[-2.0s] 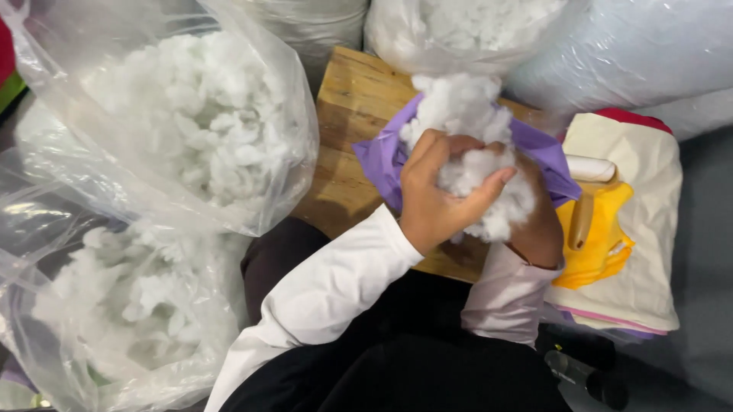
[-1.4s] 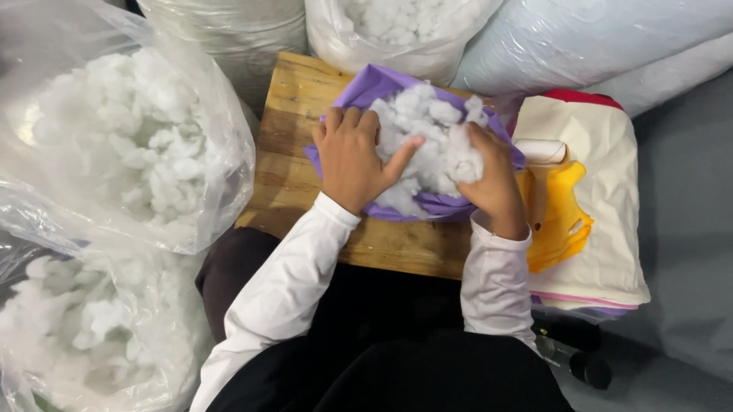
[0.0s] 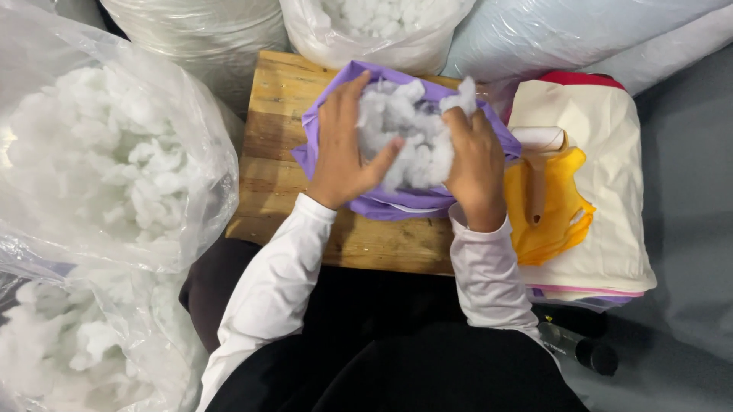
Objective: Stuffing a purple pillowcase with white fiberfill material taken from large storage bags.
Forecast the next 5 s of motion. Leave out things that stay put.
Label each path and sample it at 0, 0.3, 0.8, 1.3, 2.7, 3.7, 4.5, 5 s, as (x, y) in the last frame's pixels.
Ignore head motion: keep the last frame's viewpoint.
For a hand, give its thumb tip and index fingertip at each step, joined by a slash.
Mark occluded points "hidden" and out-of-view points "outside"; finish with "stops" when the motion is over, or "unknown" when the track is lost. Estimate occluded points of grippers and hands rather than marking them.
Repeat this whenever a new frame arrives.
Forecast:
clump of white fiberfill: hidden hidden hidden hidden hidden hidden (115, 148) (153, 140)
left hand: (401, 139)/(370, 77) (404, 184)/(421, 125) (408, 161)/(385, 115) (375, 154)/(366, 98) (308, 137)/(325, 112) (47, 127)/(5, 111) (176, 170)/(71, 93) (106, 121)/(113, 104)
right hand: (438, 143)/(448, 125) (438, 180)/(420, 132) (437, 160)/(454, 122) (451, 148)/(448, 123) (516, 154)/(553, 125) (118, 147)/(102, 128) (118, 149)/(127, 137) (192, 184)/(208, 165)

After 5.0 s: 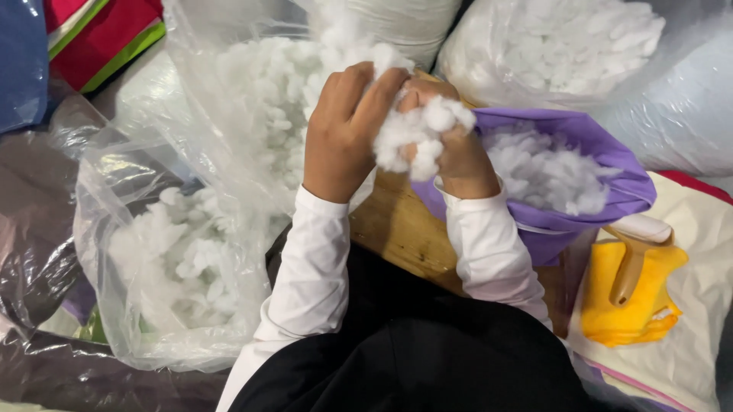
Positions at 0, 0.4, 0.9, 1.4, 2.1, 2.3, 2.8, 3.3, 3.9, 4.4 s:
clump of white fiberfill: (401, 109) (577, 151) (538, 147) (517, 176) (509, 159) (524, 166) (485, 145) (500, 145) (507, 155) (492, 156)
left hand: (374, 83)/(397, 73) (575, 168)/(559, 122) (513, 134)/(518, 118) (512, 142)/(510, 117) (506, 159)/(513, 133) (511, 149)/(516, 125) (505, 124)/(502, 102) (494, 107)/(481, 97) (495, 128)/(490, 128) (497, 116)/(491, 119)
right hand: (411, 154)/(423, 143) (558, 165)/(584, 147) (585, 157)/(599, 133) (577, 214)/(594, 169) (578, 183)/(603, 157) (552, 175)/(567, 163) (532, 186)/(526, 150) (536, 201)/(543, 172) (494, 191)/(495, 176) (487, 202)/(498, 175)

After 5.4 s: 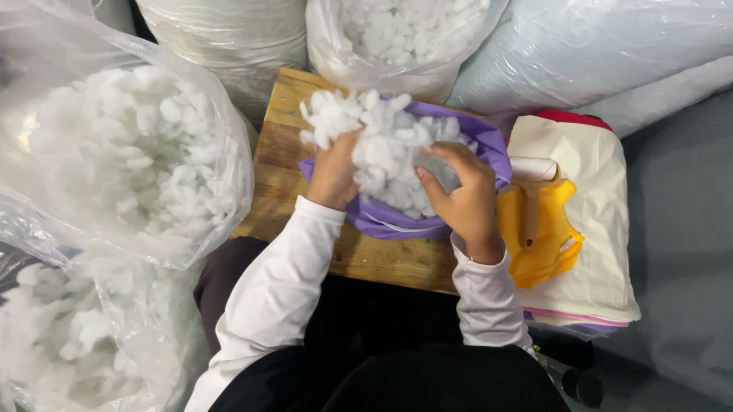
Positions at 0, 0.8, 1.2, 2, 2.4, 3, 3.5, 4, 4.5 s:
clump of white fiberfill: (380, 144) (377, 139) (385, 142) (406, 140) (395, 137) (431, 143) (426, 141) (433, 146) (410, 154)
left hand: (353, 121)/(355, 116) (356, 120)/(354, 103) (370, 119)/(363, 95) (380, 136)/(380, 127) (369, 120)/(375, 112) (413, 201)/(423, 98) (419, 170)/(454, 113) (404, 142)/(411, 131) (395, 175)/(401, 148)
right hand: (417, 168)/(425, 151) (463, 155)/(469, 129) (432, 198)/(428, 158) (430, 157)/(435, 148) (543, 141)/(563, 142) (445, 148)/(466, 141) (447, 162)/(452, 131) (481, 146)/(472, 130) (438, 177)/(421, 153)

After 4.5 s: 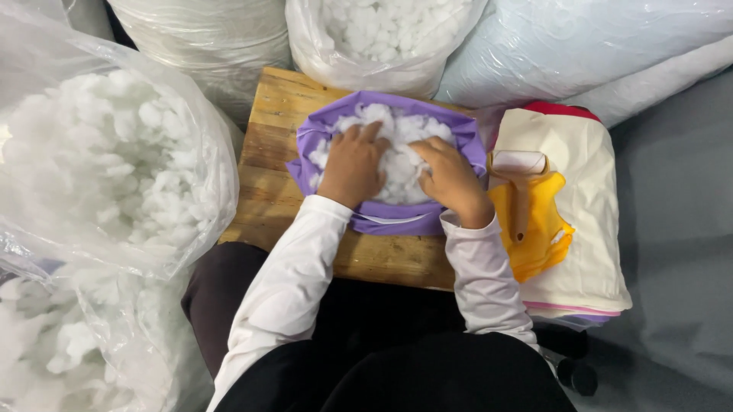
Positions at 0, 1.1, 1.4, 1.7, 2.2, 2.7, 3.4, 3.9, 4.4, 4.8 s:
purple pillowcase: (389, 165) (394, 226) (405, 239) (399, 235) (397, 228) (393, 223) (394, 215) (393, 224) (397, 213) (397, 214)
clump of white fiberfill: (395, 151) (400, 225) (418, 235) (398, 234) (398, 224) (395, 218) (403, 202) (406, 217) (418, 209) (414, 207)
left hand: (381, 173)/(386, 145) (380, 215)/(372, 198) (389, 261)/(391, 186) (378, 265)/(381, 204) (352, 216)/(358, 200) (362, 243)/(374, 205) (399, 257)/(414, 184) (388, 235)/(391, 200) (390, 237)/(398, 160) (380, 226)/(382, 190)
right hand: (424, 172)/(406, 149) (407, 246)/(407, 224) (432, 224)/(454, 192) (387, 265)/(397, 216) (440, 232)/(434, 205) (414, 227)/(400, 201) (404, 247)/(407, 221) (418, 232)/(424, 190) (429, 233)/(442, 181) (438, 225)/(445, 186)

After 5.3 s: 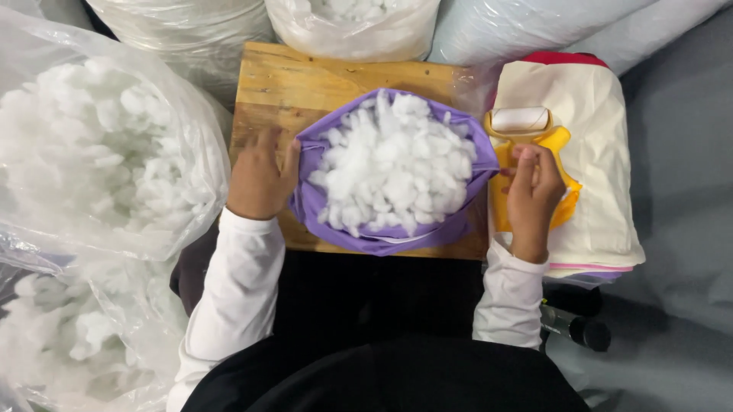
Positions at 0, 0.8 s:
purple pillowcase: (392, 174) (408, 172)
left hand: (298, 143)/(281, 130) (283, 115)/(319, 122)
right hand: (531, 152)/(517, 148) (528, 177)/(504, 171)

